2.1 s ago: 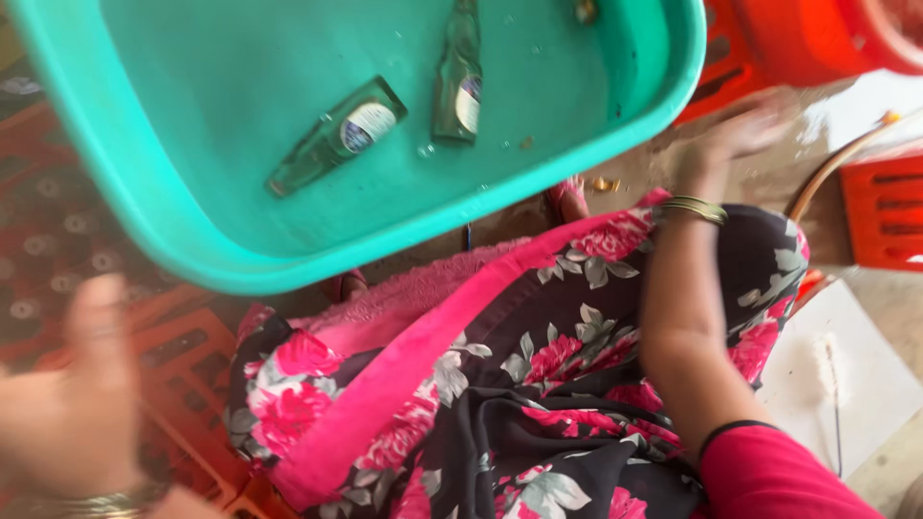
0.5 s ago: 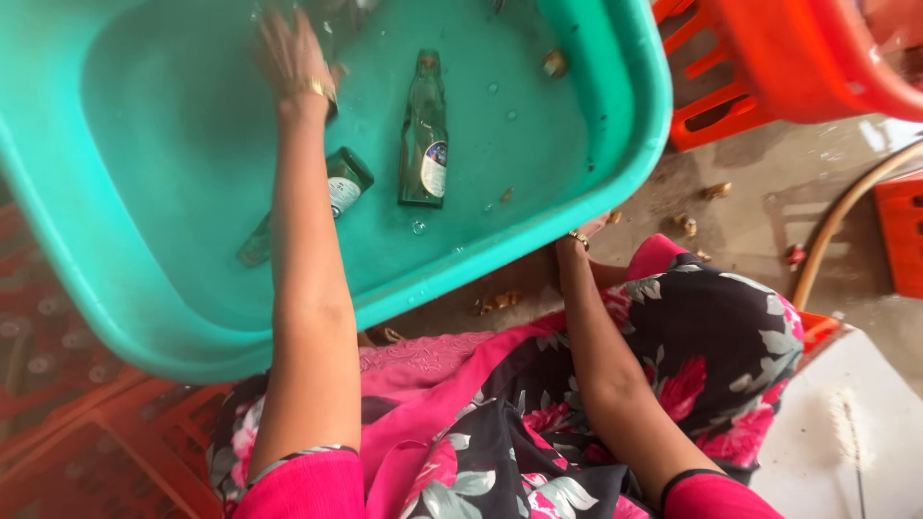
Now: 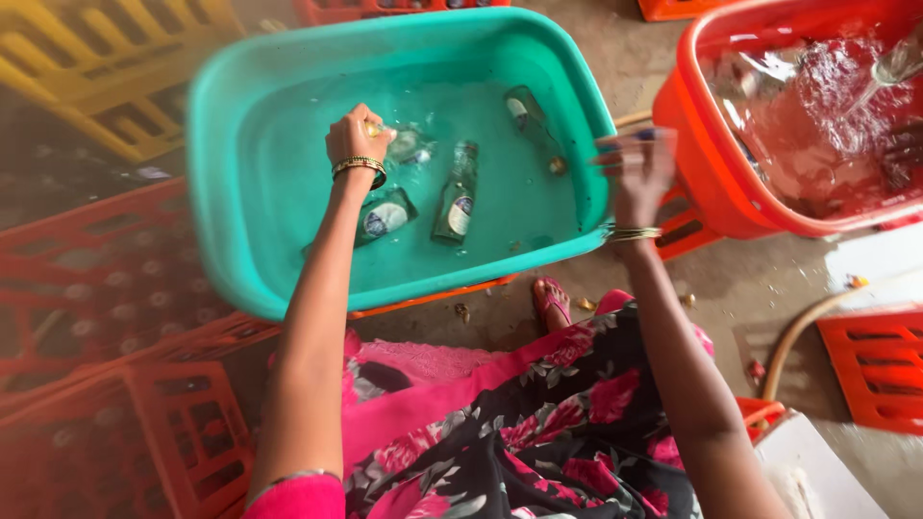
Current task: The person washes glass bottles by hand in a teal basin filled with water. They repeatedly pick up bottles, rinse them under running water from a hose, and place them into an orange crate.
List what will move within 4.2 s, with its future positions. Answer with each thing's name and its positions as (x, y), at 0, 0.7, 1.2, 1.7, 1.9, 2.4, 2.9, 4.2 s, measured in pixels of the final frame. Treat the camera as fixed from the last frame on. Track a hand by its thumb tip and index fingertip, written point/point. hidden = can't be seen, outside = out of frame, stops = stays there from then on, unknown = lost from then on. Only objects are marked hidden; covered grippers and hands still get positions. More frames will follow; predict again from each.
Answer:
clear glass bottle with blue label: (399, 143) (417, 137) (433, 173) (447, 168) (462, 168) (462, 164) (463, 168) (436, 175)
small blue-handled knife: (623, 140) (483, 137) (486, 125) (474, 152) (491, 154) (482, 141) (481, 138) (457, 150)
gold foil bottle seal: (374, 130) (365, 108) (437, 125) (457, 119) (461, 114) (460, 108) (457, 110) (431, 122)
left hand: (398, 128)/(379, 116) (427, 136)/(414, 118) (461, 185)/(436, 160) (474, 174)/(436, 160) (487, 191)/(450, 157) (487, 191)/(449, 159) (493, 191)/(456, 167) (469, 183)/(436, 168)
right hand: (633, 136)/(625, 133) (470, 125)/(451, 139) (488, 141)/(485, 127) (469, 150)/(478, 155) (478, 143)/(485, 149) (477, 138)/(487, 144) (477, 132)/(487, 139) (450, 151)/(462, 157)

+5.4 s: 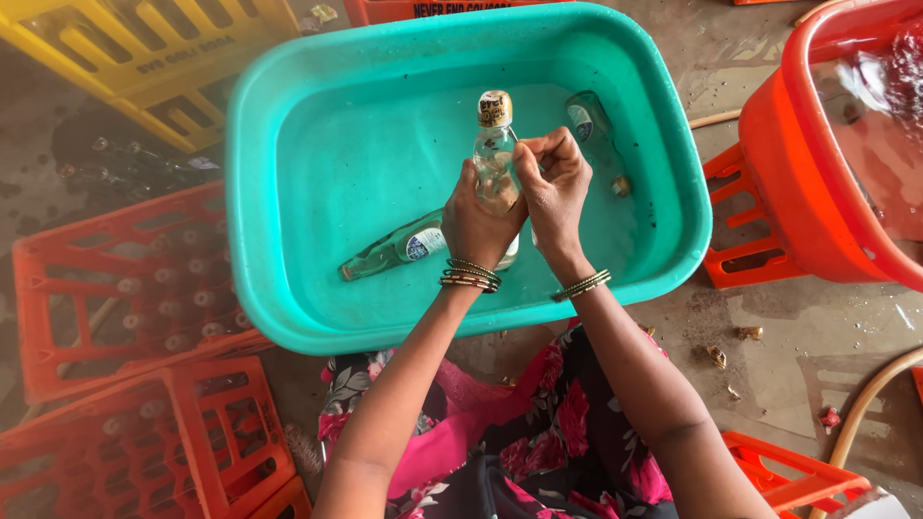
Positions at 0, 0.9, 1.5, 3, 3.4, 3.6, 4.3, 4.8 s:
clear glass bottle with blue label: (496, 173) (512, 184) (490, 173) (480, 174) (447, 157) (426, 189) (468, 181) (551, 206)
small blue-handled knife: (522, 148) (552, 141) hidden hidden hidden hidden hidden (552, 321)
gold foil bottle seal: (495, 110) (517, 119) (500, 112) (619, 138) hidden hidden hidden hidden
left hand: (537, 188)/(491, 172) (546, 208)/(504, 177) (515, 205)/(481, 172) (481, 205)/(470, 157) (480, 165)/(456, 132) (426, 146)/(420, 146) (484, 198)/(461, 172) (559, 246)/(528, 191)
right hand: (518, 148)/(530, 157) (522, 130)/(535, 139) (516, 142)/(525, 122) (729, 114)/(720, 124) (890, 229)/(866, 222) (790, 279)/(763, 269) (543, 290)/(539, 268) (571, 212)/(580, 187)

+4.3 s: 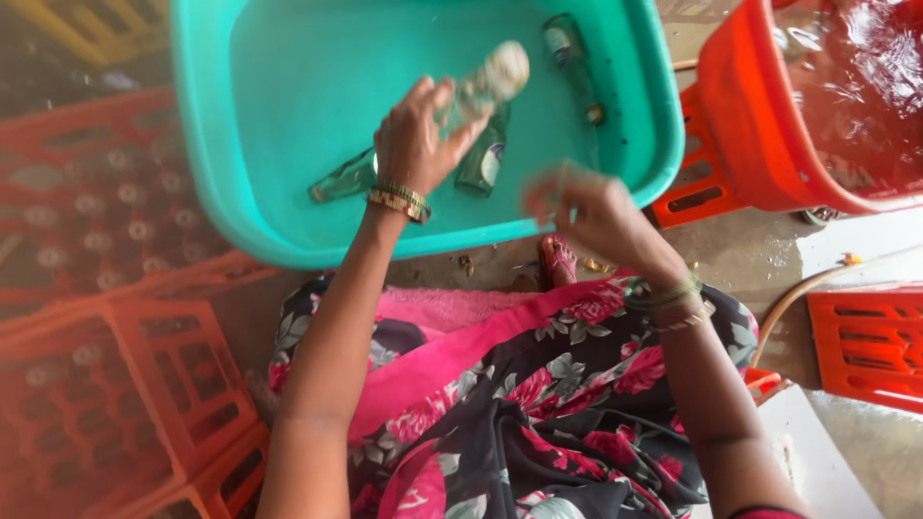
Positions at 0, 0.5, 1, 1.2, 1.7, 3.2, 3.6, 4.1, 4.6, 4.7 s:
clear glass bottle with blue label: (464, 101) (560, 130) (613, 133) (611, 121) (625, 131) (626, 140) stops
left hand: (483, 122)/(456, 91) (567, 174)/(534, 113) (566, 113)/(554, 122) (589, 115)/(554, 98) (618, 146)/(586, 104) (619, 155)/(586, 118) stops
right hand: (546, 223)/(541, 199) (586, 133)/(590, 109) (706, 135)/(694, 98) (662, 130)/(652, 103) (637, 132)/(624, 121) (636, 137)/(622, 134) stops

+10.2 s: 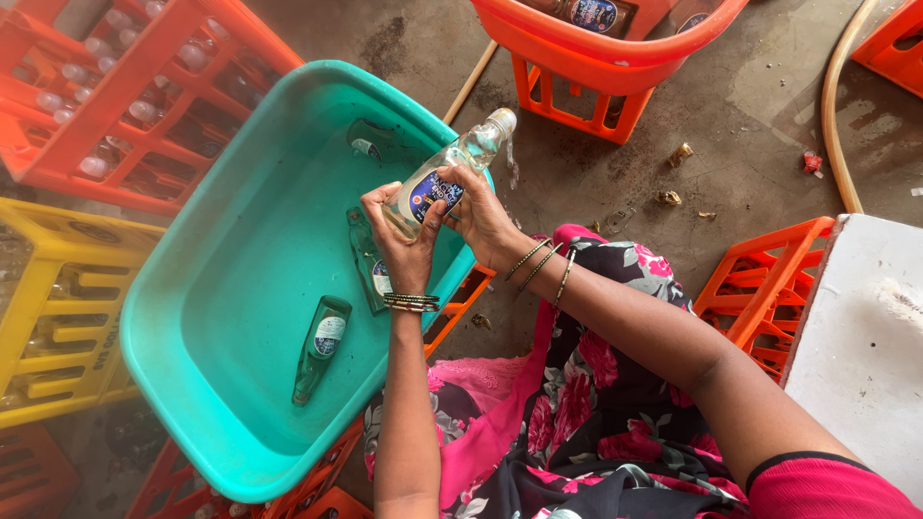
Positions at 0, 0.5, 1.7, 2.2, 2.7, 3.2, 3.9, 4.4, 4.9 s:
clear glass bottle with blue label: (446, 176) (444, 178) (442, 179) (442, 179) (441, 180) (439, 181) (398, 205) (258, 264) (297, 295)
left hand: (446, 206)/(399, 190) (444, 207)/(397, 191) (443, 209)/(395, 193) (443, 209)/(396, 193) (442, 211)/(395, 194) (440, 212)/(393, 196) (407, 230)/(349, 211) (299, 287)/(252, 285) (302, 321)/(265, 300)
right hand: (446, 171)/(446, 165) (444, 171)/(442, 167) (442, 174)/(442, 168) (443, 175)/(441, 169) (441, 175)/(439, 169) (441, 176)/(438, 172) (405, 192)/(390, 202) (330, 252)/(311, 203) (311, 277)/(277, 255)

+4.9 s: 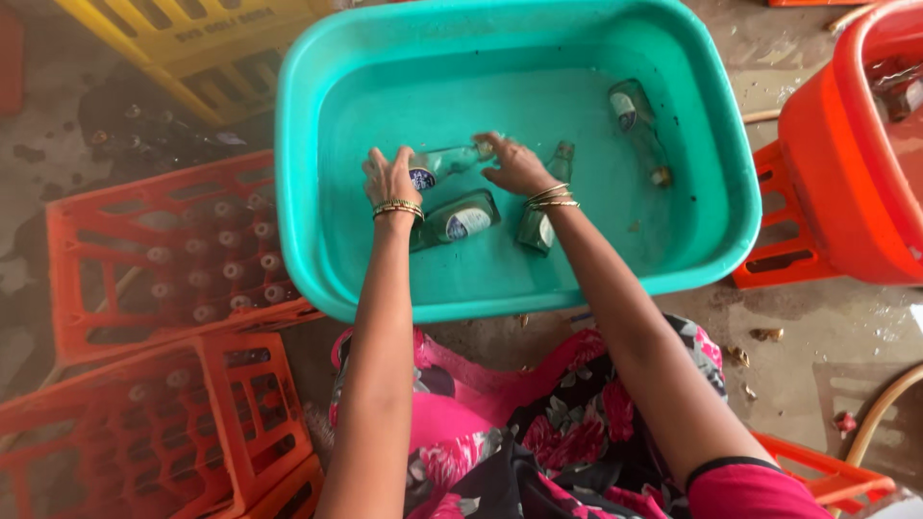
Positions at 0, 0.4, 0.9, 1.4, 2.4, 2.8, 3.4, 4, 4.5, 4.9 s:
clear glass bottle with blue label: (440, 166) (458, 179) (461, 182) (461, 180) (459, 183) (458, 183) (457, 184) (466, 178) (575, 133) (600, 161)
left hand: (414, 188)/(408, 142) (425, 205)/(410, 166) (428, 207)/(416, 180) (435, 214)/(419, 179) (434, 219)/(417, 182) (434, 219)/(415, 183) (433, 220)/(415, 183) (447, 211)/(427, 174) (538, 162)/(529, 105) (543, 162)/(538, 148)
right hand: (473, 166)/(467, 121) (488, 171)/(483, 144) (493, 175)/(487, 145) (493, 171)/(490, 145) (489, 174)/(488, 147) (488, 174)/(486, 146) (487, 174)/(485, 146) (498, 162)/(484, 131) (650, 125)/(649, 109) (687, 151)/(671, 149)

